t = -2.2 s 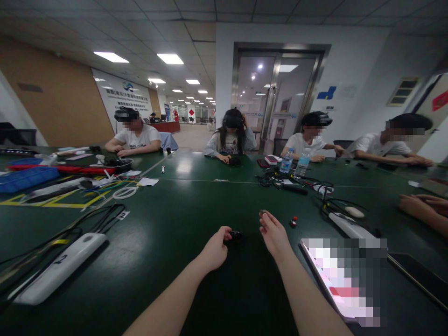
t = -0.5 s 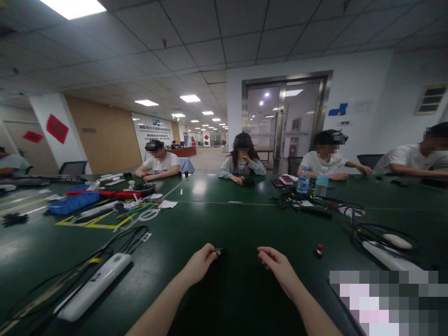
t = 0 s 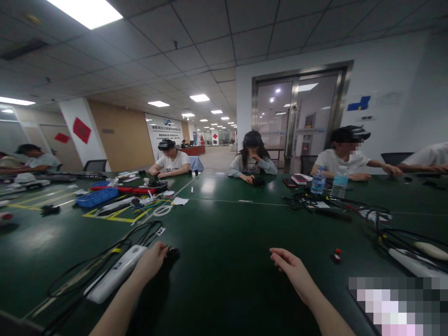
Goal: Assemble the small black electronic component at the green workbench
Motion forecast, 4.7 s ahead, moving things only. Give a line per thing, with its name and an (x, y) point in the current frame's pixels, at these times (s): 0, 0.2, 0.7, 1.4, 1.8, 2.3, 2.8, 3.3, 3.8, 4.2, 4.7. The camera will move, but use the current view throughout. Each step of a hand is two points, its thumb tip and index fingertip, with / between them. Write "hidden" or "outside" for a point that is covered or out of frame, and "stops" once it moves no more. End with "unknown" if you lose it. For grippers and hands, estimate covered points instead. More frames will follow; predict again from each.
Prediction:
small black electronic component: (174, 253) (172, 253) (172, 251) (173, 251) (173, 251) (173, 252) (173, 252) (171, 254) (233, 254) (260, 269) (261, 269)
left hand: (166, 248)/(166, 253) (165, 249)/(165, 253) (166, 252)/(167, 253) (168, 254)/(169, 255) (167, 254)/(168, 255) (169, 258)/(169, 252) (167, 259)/(169, 254) (160, 261)/(167, 251) (222, 259)/(230, 255) (250, 275)/(260, 272) (250, 275)/(260, 268)
right hand: (276, 255)/(270, 251) (276, 255)/(270, 251) (275, 255)/(271, 251) (274, 256)/(270, 251) (274, 256)/(270, 251) (274, 256)/(270, 251) (275, 257)/(270, 251) (275, 257)/(270, 251) (275, 258)/(270, 252) (271, 261)/(267, 253) (269, 263)/(265, 256)

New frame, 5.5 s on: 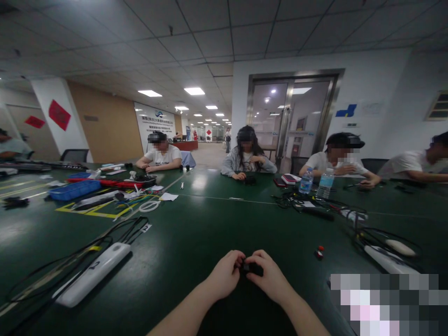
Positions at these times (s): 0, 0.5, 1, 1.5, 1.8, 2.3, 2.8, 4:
small black electronic component: (245, 267) (247, 262) (247, 262) (248, 263) (248, 263) (248, 262) (248, 263) (165, 244)
small silver metal ring: hidden (249, 259) (270, 242) (276, 242) (270, 243) (254, 253) (247, 259) hidden
left hand: (236, 270)/(246, 261) (236, 270)/(246, 259) (236, 271)/(245, 260) (237, 271)/(245, 260) (239, 267)/(245, 260) (239, 263)/(245, 258) (246, 263)/(249, 258) (159, 245)/(158, 247)
right hand: (249, 275)/(244, 264) (252, 264)/(247, 258) (272, 243)/(270, 240) (277, 242)/(276, 241) (272, 244)/(269, 241) (257, 256)/(254, 252) (250, 265)/(246, 258) (258, 254)/(255, 251)

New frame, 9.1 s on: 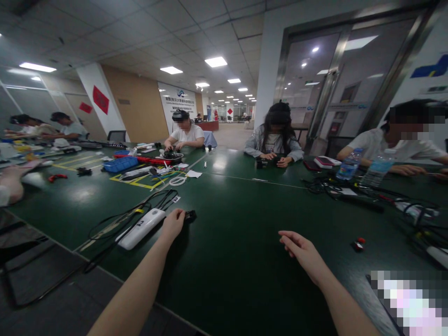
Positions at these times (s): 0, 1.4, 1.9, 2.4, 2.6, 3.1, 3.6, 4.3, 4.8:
small black electronic component: (190, 217) (270, 247) (272, 242) (275, 244) stops
small silver metal ring: hidden hidden (275, 240) (294, 228) (301, 226) (305, 226) (300, 226) (276, 238) (275, 237)
left hand: (184, 212)/(186, 215) (262, 240)/(269, 239) (262, 241)/(270, 241) (265, 244)/(271, 240) (266, 245)/(271, 241) (266, 246)/(272, 240) (267, 243)/(272, 240) (274, 242)/(276, 240) (271, 240)/(273, 242)
right hand: (284, 238)/(279, 234) (276, 256)/(271, 246) (278, 246)/(275, 240) (297, 230)/(294, 228) (305, 227)/(301, 227) (310, 226)/(305, 227) (305, 227)/(301, 225) (279, 244)/(277, 239) (281, 239)/(277, 237)

